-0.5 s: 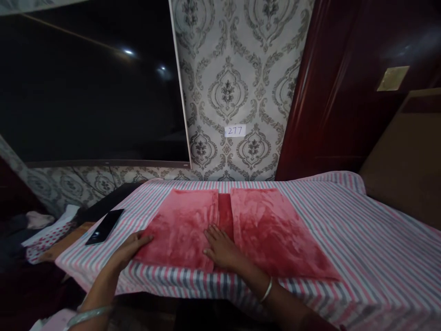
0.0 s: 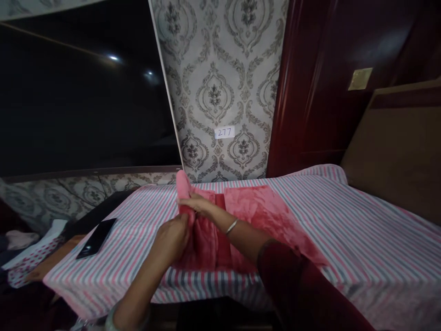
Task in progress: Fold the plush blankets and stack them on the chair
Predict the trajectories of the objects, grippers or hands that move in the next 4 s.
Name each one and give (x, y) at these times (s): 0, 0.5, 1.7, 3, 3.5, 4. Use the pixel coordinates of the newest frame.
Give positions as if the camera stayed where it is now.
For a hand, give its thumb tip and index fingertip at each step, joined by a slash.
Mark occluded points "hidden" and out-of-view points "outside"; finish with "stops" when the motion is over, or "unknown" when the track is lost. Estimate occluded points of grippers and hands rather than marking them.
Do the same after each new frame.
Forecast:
pink-red plush blanket: (227, 230) (249, 215) (230, 228) (210, 239) (211, 241) (232, 203)
left hand: (184, 223)/(186, 224) (228, 253)/(231, 239) (186, 226)/(189, 221) (183, 236)/(184, 232) (183, 241)/(169, 225) unknown

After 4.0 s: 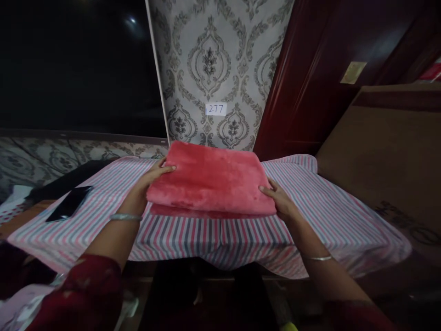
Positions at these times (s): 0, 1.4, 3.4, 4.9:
pink-red plush blanket: (212, 179) (219, 197) (216, 201) (215, 198)
right hand: (257, 188)/(257, 178) (256, 204)/(259, 196) (245, 173)/(245, 174) (254, 181)/(248, 186)

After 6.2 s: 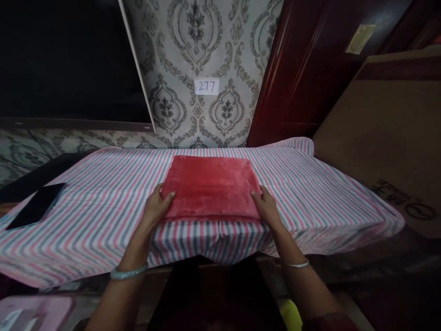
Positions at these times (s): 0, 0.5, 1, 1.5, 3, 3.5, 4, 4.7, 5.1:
left hand: (173, 192)/(167, 185) (165, 195)/(161, 194) (160, 211)/(164, 204) (160, 209)/(163, 201) (180, 167)/(177, 168) (187, 156)/(184, 157) (178, 162)/(180, 163) (180, 155)/(179, 160) (170, 186)/(164, 179)
right hand: (252, 192)/(254, 186) (260, 196)/(256, 194) (262, 209)/(255, 206) (262, 206)/(256, 204) (245, 165)/(245, 167) (239, 159)/(239, 160) (245, 162)/(243, 164) (243, 161)/(243, 162) (253, 190)/(253, 179)

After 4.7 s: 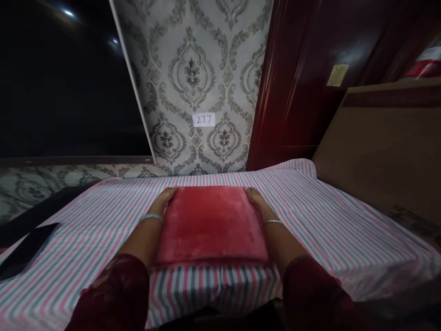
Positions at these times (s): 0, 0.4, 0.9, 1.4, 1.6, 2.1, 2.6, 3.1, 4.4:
left hand: (179, 185)/(179, 190) (167, 225)/(162, 214) (163, 245)/(158, 218) (159, 258)/(163, 231) (159, 232)/(161, 220) (198, 185)/(197, 174) (205, 199)/(204, 188) (167, 222)/(163, 210) (160, 245)/(158, 233)
right hand: (245, 188)/(245, 188) (257, 227)/(256, 209) (260, 240)/(257, 217) (263, 260)/(257, 228) (265, 240)/(256, 222) (233, 186)/(234, 178) (227, 198)/(229, 189) (264, 220)/(263, 210) (270, 247)/(266, 235)

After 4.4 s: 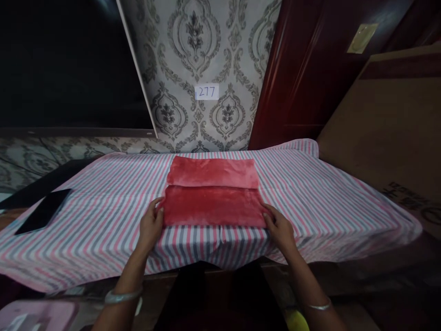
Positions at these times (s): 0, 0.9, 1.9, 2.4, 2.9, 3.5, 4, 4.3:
left hand: (164, 207)/(162, 199) (160, 222)/(163, 218) (159, 215)/(160, 212) (166, 215)/(164, 212) (168, 208)/(164, 210) (166, 195)/(172, 193) (160, 209)/(160, 200) (187, 202)/(190, 191)
right hand: (264, 213)/(261, 204) (264, 216)/(266, 219) (264, 212)/(264, 215) (262, 212)/(262, 213) (259, 205)/(258, 200) (258, 198)/(258, 190) (263, 213)/(260, 205) (240, 207)/(238, 193)

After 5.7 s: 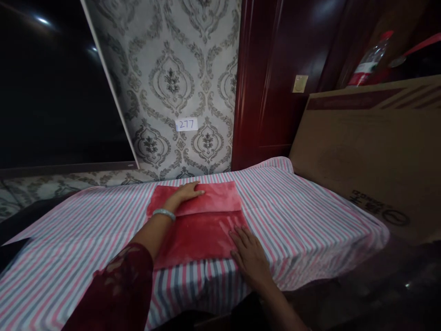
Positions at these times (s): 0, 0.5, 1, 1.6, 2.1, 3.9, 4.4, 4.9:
pink-red plush blanket: (196, 222) (197, 221) (199, 223) (197, 223) (197, 223) (197, 220) (175, 227) (178, 229)
left hand: (203, 192)/(200, 182) (196, 229)/(204, 221) (152, 252)/(159, 231) (154, 237)/(159, 218) (188, 197)/(183, 190) (162, 216)/(155, 203) (133, 230)/(130, 215) (159, 208)/(156, 193)
right hand: (233, 249)/(228, 233) (242, 246)/(236, 235) (249, 242)/(255, 221) (248, 228)/(244, 215) (208, 194)/(213, 187) (233, 207)/(232, 198) (216, 212)/(217, 202) (190, 201)/(189, 190)

